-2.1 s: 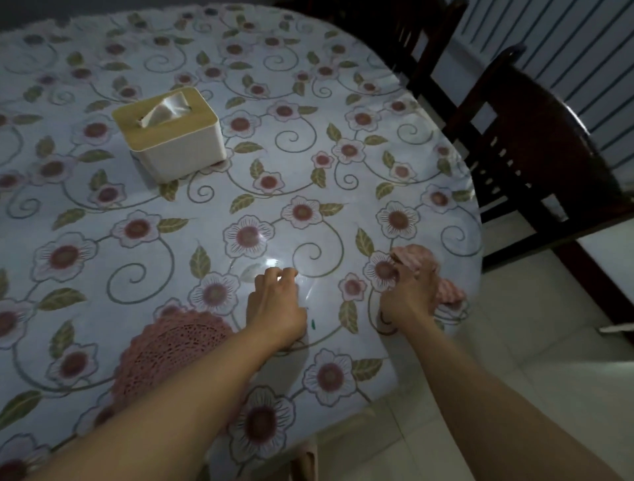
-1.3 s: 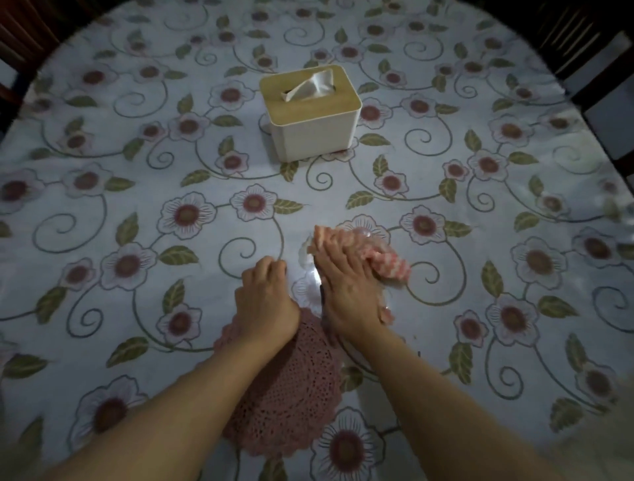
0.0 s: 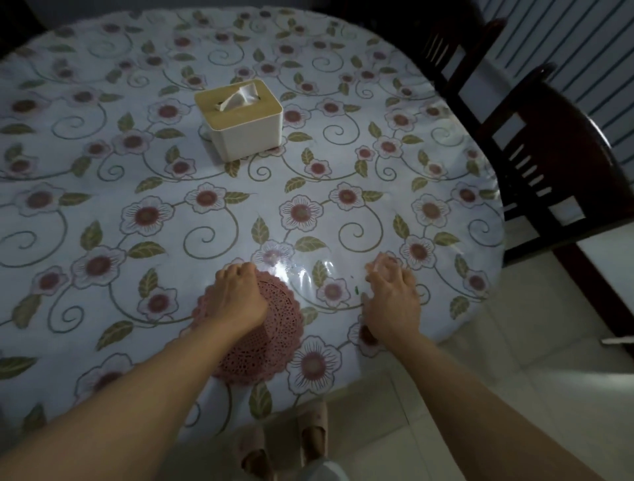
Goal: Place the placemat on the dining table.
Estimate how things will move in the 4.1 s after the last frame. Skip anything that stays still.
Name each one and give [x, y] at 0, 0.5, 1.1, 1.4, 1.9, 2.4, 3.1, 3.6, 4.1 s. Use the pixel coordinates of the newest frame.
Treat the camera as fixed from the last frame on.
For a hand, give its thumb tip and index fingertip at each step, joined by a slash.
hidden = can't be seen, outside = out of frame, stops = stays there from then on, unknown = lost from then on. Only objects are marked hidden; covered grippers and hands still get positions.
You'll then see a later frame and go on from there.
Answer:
pink checked cloth: [386, 270] [393, 285] stops
pink lace placemat: [250, 327] [246, 327] [235, 323] [192, 295] [87, 285] outside [4, 224] [68, 223] [79, 235]
left hand: [251, 293]/[251, 265] [200, 316]/[187, 298] [192, 322]/[184, 299] [154, 321]/[129, 301] [18, 316]/[13, 302] outside outside outside outside
right hand: [371, 295]/[369, 273] [280, 315]/[301, 292] [256, 299]/[256, 286] [212, 264]/[200, 253] [107, 241]/[104, 203] outside [34, 191]/[17, 185] [84, 222]/[92, 194] outside

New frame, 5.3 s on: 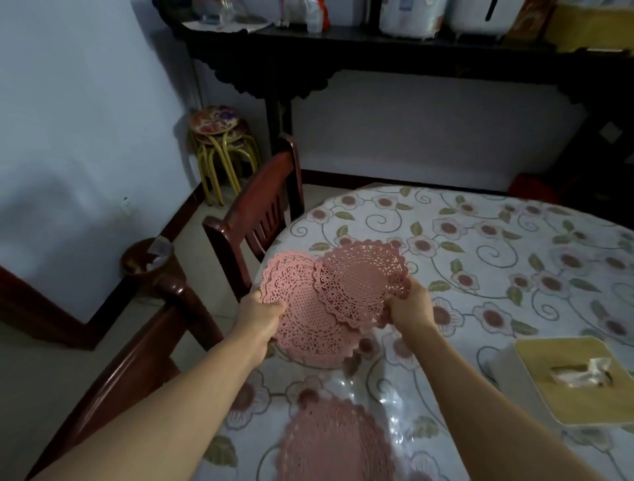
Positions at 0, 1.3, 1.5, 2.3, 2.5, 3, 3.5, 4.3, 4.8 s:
pink lace placemat: [362, 284] [349, 269] stops
pink lace placemat: [307, 309] [385, 359] [447, 417] outside outside outside outside stops
left hand: [285, 297]/[269, 286] [363, 445]/[321, 396] outside outside outside outside outside outside outside
right hand: [392, 302]/[384, 285] [452, 443]/[488, 418] outside outside outside outside outside outside outside

